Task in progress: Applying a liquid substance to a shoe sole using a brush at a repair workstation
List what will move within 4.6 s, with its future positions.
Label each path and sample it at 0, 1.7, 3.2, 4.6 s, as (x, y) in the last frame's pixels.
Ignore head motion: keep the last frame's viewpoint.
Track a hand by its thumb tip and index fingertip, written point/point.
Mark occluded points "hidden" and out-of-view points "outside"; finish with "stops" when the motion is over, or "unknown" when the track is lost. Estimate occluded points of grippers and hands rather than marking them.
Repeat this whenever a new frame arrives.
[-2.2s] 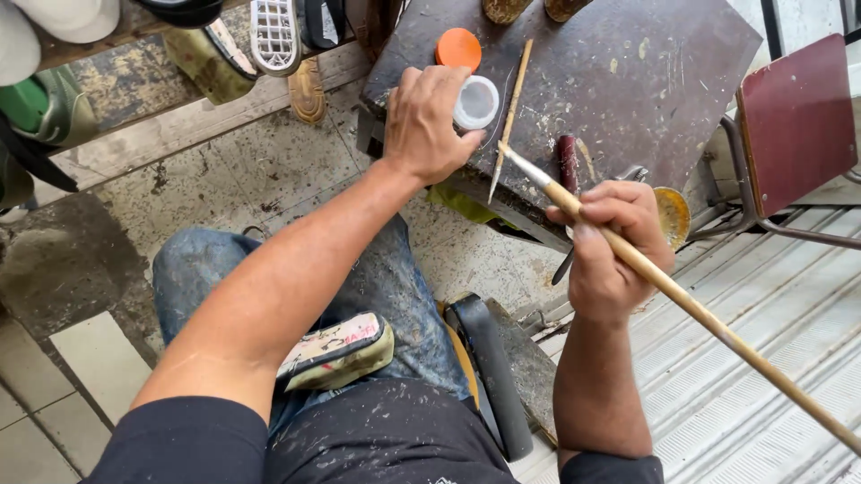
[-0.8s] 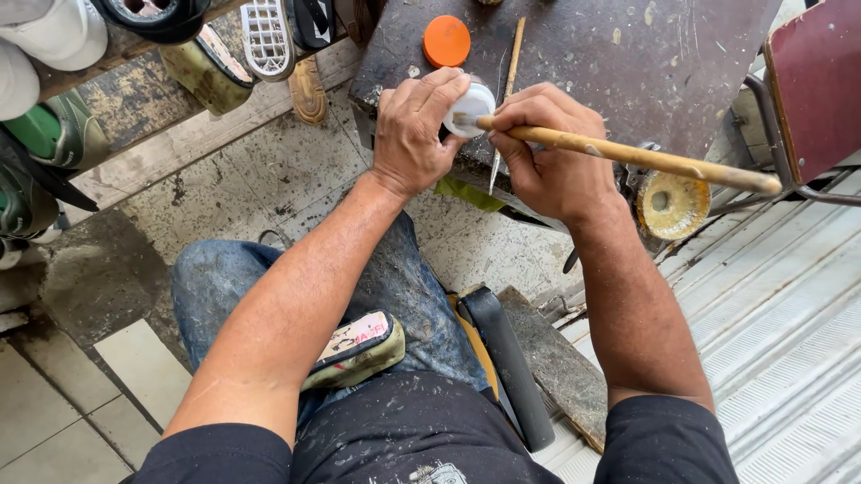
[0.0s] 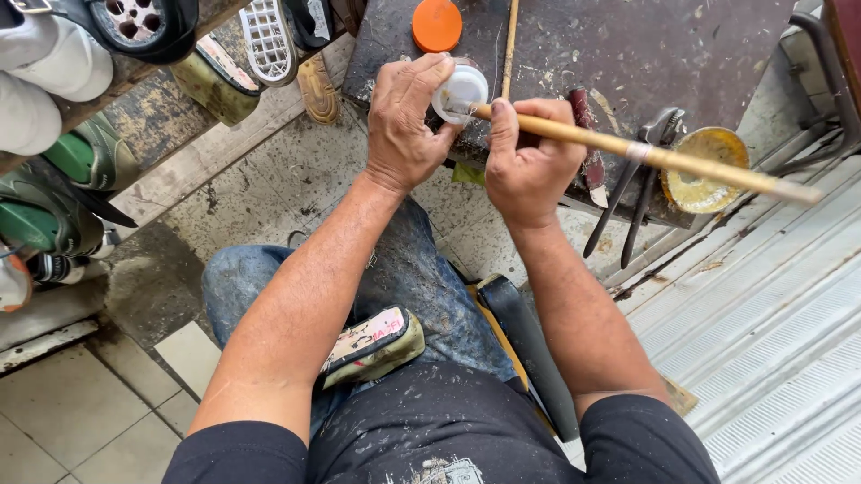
long wooden-handled brush: (630, 149) hidden (531, 285) (473, 436)
olive green shoe with exposed pink-white sole: (370, 346) (335, 356) (363, 402) (372, 399)
left hand: (466, 107)/(449, 61) (317, 380)/(328, 340) (395, 462)/(314, 410) (383, 451)/(321, 416)
right hand: (501, 100)/(511, 112) (603, 198)/(611, 210) (429, 292)/(447, 291) (396, 411)/(415, 416)

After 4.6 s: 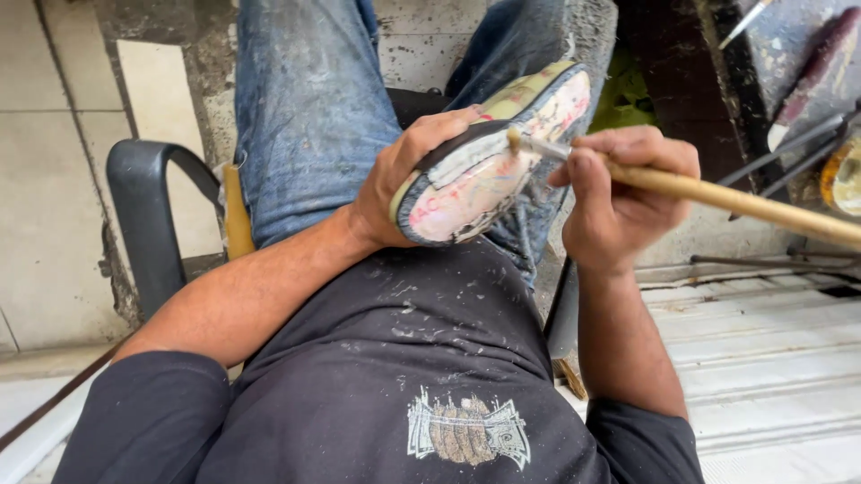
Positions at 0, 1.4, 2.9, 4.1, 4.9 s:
long wooden-handled brush: (706, 192) (754, 132) (730, 163) (733, 216) (718, 222)
olive green shoe with exposed pink-white sole: (491, 159) (487, 155) (497, 156) (525, 140) (522, 151)
left hand: (485, 211)/(461, 120) (477, 216)/(457, 119) (489, 202)/(470, 118) (514, 195)/(511, 99) (513, 195)/(502, 111)
right hand: (586, 145)/(621, 154) (581, 126)/(626, 117) (602, 127)/(640, 135) (576, 190)/(627, 198) (580, 181)/(642, 191)

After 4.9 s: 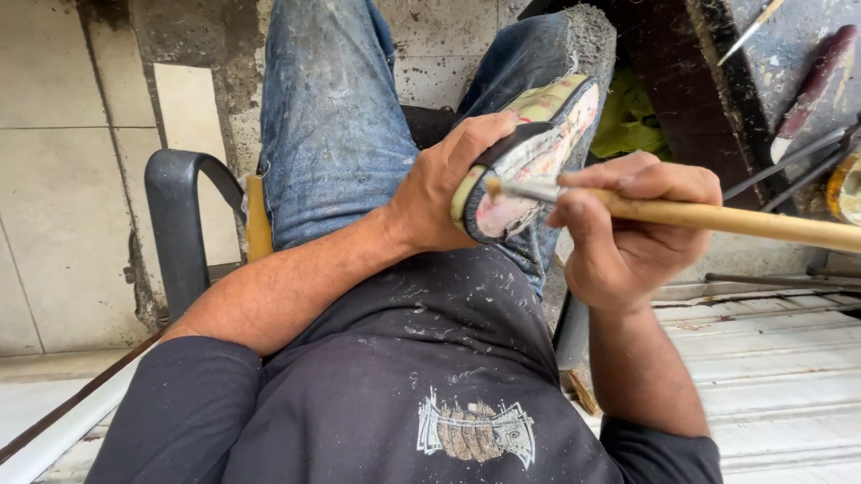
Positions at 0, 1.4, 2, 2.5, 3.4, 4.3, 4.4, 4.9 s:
long wooden-handled brush: (706, 218) (798, 151) (758, 158) (753, 151) (744, 143) (664, 245) (644, 298) outside
olive green shoe with exposed pink-white sole: (527, 159) (522, 144) (517, 144) (515, 142) (512, 146) (510, 147) (509, 147) (459, 114)
left hand: (519, 200)/(509, 121) (491, 205)/(476, 128) (488, 208)/(470, 128) (495, 197)/(473, 125) (502, 206)/(489, 119) (506, 197)/(494, 112) (507, 199)/(495, 108) (500, 54)/(493, 106)
right hand: (579, 182)/(636, 190) (664, 86)/(689, 97) (614, 132)/(644, 137) (595, 128)/(626, 139) (614, 125)/(652, 130) (539, 202)/(564, 208) (480, 266)/(497, 262) outside

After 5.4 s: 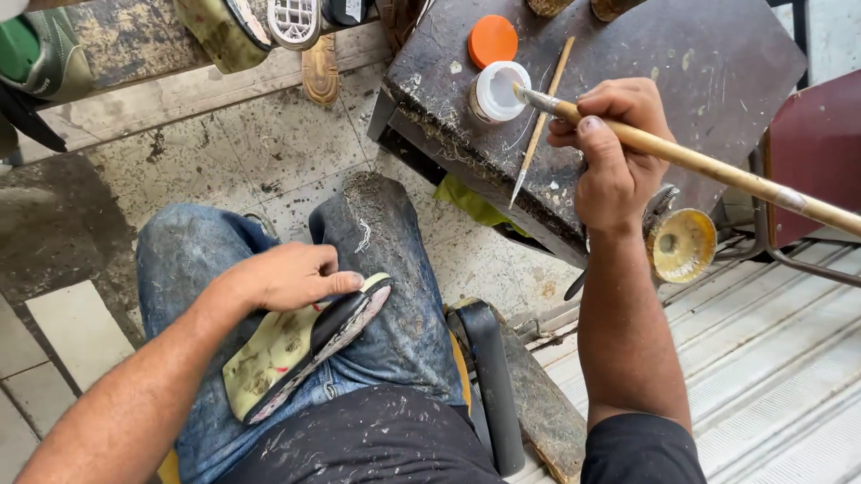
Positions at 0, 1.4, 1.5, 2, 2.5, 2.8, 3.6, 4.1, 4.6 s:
long wooden-handled brush: (700, 163) (683, 180) (674, 187) (671, 141) (602, 244) (629, 216) (680, 98) (609, 238) (679, 120)
olive green shoe with exposed pink-white sole: (304, 350) (347, 331) stops
small open white plastic jar: (499, 93) (508, 112) (508, 112) (510, 115) (507, 109) stops
left hand: (362, 282)/(326, 284) (511, 127)/(516, 79) (510, 128)/(515, 81) (514, 125)/(516, 93) (508, 124)/(509, 79) (508, 124)/(513, 80) (508, 125)/(508, 88) (519, 127)/(510, 78) (512, 128)/(510, 80)
right hand: (589, 121)/(584, 113) (541, 122)/(547, 123) (532, 128)/(540, 132) (540, 105)/(558, 121) (530, 134)/(544, 150) (536, 119)/(548, 121) (539, 99)/(562, 110) (535, 135)/(549, 146) (541, 103)/(565, 95)

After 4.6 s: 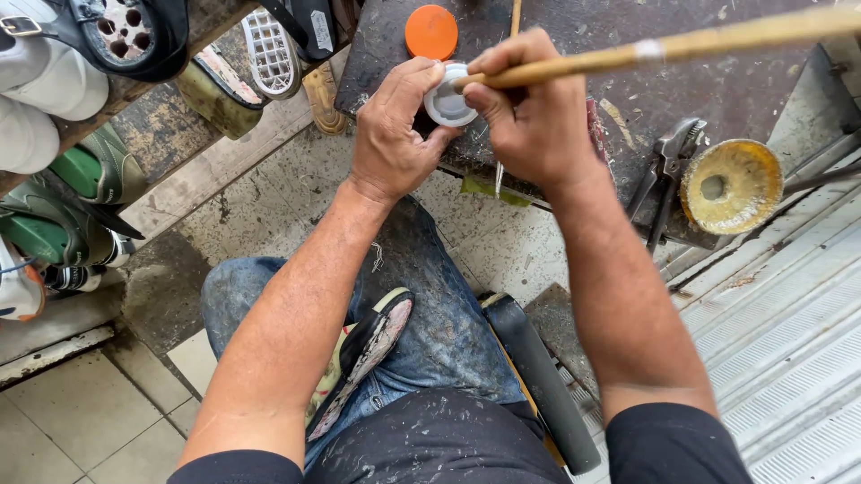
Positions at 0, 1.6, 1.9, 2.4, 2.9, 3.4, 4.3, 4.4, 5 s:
long wooden-handled brush: (632, 54) (635, 327) (572, 335) (520, 373) (518, 344) (489, 305) (495, 288) (468, 289) (453, 393)
olive green shoe with exposed pink-white sole: (358, 360) (331, 393) (332, 392) (341, 410) (345, 400) (356, 391) (359, 385) (358, 385) (350, 391)
left hand: (463, 116)/(439, 70) (362, 315)/(346, 334) (336, 317)/(364, 344) (332, 342)/(380, 333) (339, 339)/(377, 314) (345, 332)/(386, 315) (345, 318)/(387, 331) (349, 318)/(392, 333) (341, 330)/(386, 323)
right hand: (470, 86)/(487, 71) (587, 312)/(603, 307) (481, 332)/(489, 317) (406, 367)/(418, 357) (399, 318)/(416, 317) (383, 304)/(399, 303) (396, 302)/(412, 297) (382, 321)/(400, 314) (360, 404)/(369, 411)

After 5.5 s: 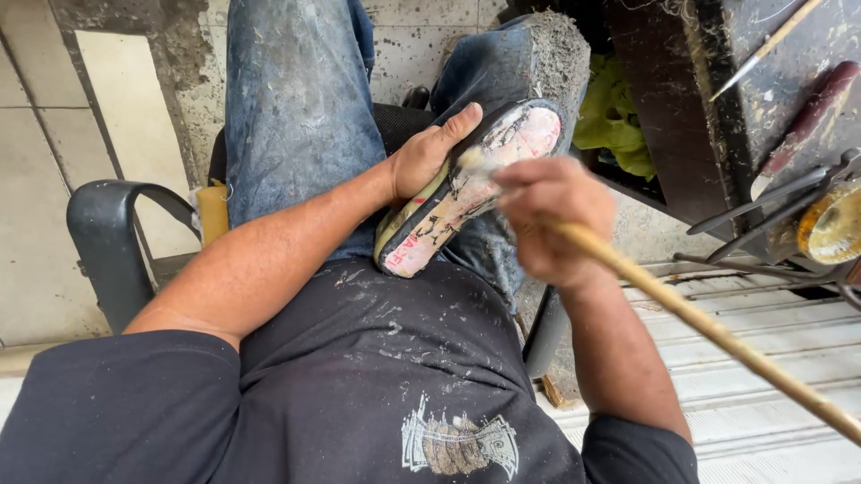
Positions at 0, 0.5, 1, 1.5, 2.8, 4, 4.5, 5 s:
long wooden-handled brush: (659, 293) (733, 166) (765, 194) (744, 229) (649, 300) (734, 221) (740, 196) (847, 278)
olive green shoe with exposed pink-white sole: (465, 188) (469, 191) (468, 188) (465, 187) (464, 187) (467, 189) (462, 189) (434, 185)
left hand: (487, 115)/(498, 156) (472, 110)/(489, 165) (475, 111)/(508, 137) (471, 117)/(501, 128) (474, 105)/(490, 164) (488, 119)/(505, 149) (473, 115)/(503, 141) (490, 118)/(471, 165)
right hand: (519, 176)/(525, 198) (607, 111)/(625, 121) (629, 129)/(650, 139) (615, 158)/(636, 179) (499, 204)/(506, 217) (584, 170)/(602, 188) (595, 123)/(619, 134) (602, 174)/(620, 192)

